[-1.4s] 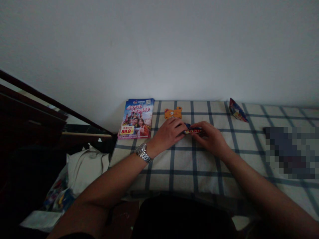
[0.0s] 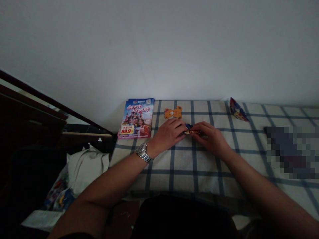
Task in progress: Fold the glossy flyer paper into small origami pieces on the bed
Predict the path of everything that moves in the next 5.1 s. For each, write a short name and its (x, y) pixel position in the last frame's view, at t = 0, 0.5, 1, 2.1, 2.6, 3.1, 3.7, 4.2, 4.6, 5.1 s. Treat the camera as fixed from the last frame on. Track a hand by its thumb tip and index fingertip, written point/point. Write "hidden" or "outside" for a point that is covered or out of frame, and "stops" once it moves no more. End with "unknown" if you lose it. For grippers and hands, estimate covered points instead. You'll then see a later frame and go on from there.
right hand: (193, 134)/(190, 132) (193, 135)/(190, 133) (193, 134)/(190, 135) (193, 137)/(188, 134) (192, 137)/(189, 134) (193, 136)/(189, 133) (193, 134)/(191, 126) stops

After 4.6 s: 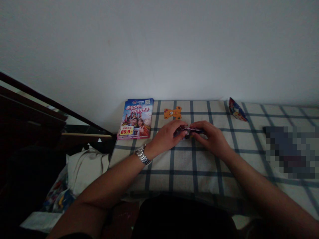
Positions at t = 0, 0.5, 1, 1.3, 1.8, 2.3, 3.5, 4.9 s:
left hand: (186, 133)/(188, 127) (185, 132)/(187, 126) (188, 131)/(188, 127) (188, 131)/(189, 127) (188, 132)/(189, 127) (189, 136)/(192, 128) (186, 136)/(196, 133) (191, 138)/(191, 135)
right hand: (193, 134)/(190, 129) (193, 136)/(191, 128) (192, 136)/(191, 128) (192, 137)/(190, 128) (192, 138)/(190, 128) (196, 131)/(193, 127) (196, 131)/(195, 131) (196, 133)/(195, 136)

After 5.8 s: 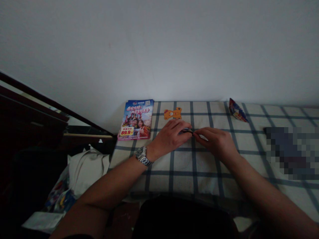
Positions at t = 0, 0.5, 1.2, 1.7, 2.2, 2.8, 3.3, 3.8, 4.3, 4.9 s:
left hand: (190, 137)/(189, 136) (191, 139)/(191, 135) (187, 136)/(187, 133) (188, 138)/(187, 136) (187, 137)/(185, 135) (186, 134)/(184, 133) (187, 133)/(188, 127) (187, 135)/(187, 125) (186, 133)/(188, 125) (184, 130)/(186, 121)
right hand: (196, 135)/(196, 136) (196, 135)/(197, 137) (194, 137)/(193, 137) (194, 138)/(190, 137) (194, 138)/(190, 136) (194, 133)/(191, 127) (194, 135)/(192, 127) (193, 136)/(191, 128) (196, 130)/(196, 125) (196, 132)/(195, 129)

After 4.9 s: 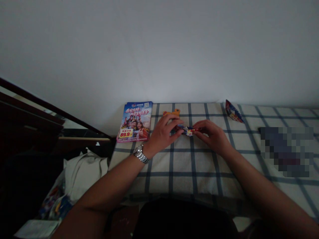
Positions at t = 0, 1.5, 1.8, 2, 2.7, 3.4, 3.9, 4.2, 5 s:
folded glossy flyer triangle: (233, 112) (233, 111) (233, 111) (233, 111) (210, 114) (202, 121) (203, 119) (200, 119) (187, 124)
left hand: (183, 131)/(184, 122) (179, 126)/(178, 124) (179, 126)/(178, 124) (179, 126)/(179, 124) (179, 129)/(181, 128) (179, 131)/(182, 127) (180, 131)/(183, 125) (180, 131)/(182, 125) (181, 131)/(180, 127)
right hand: (195, 133)/(193, 130) (231, 113)/(236, 107) (232, 114)/(236, 110) (231, 115)/(234, 111) (213, 120)/(213, 114) (205, 125)/(203, 121) (207, 123)/(207, 118) (206, 124)/(206, 118) (195, 128)/(193, 125)

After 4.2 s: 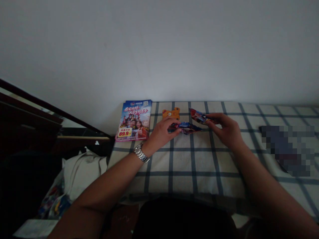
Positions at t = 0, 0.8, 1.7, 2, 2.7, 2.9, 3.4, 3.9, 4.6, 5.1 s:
folded glossy flyer triangle: (200, 118) (187, 123) (184, 124) (184, 124) hidden hidden hidden hidden hidden hidden
left hand: (180, 130)/(182, 124) (181, 130)/(180, 126) (181, 130)/(181, 123) (180, 128)/(180, 123) (179, 125)/(179, 123) (179, 124)/(179, 123) (184, 135)/(185, 124) (185, 135)/(185, 124) (184, 135)/(184, 124) (187, 138)/(188, 126)
right hand: (207, 122)/(206, 117) (195, 127)/(193, 124) (193, 131)/(190, 126) (193, 135)/(190, 123) (194, 136)/(191, 122) (194, 136)/(191, 122) (195, 136)/(192, 121) (194, 136)/(191, 122) (194, 135)/(192, 123) (193, 139)/(189, 127)

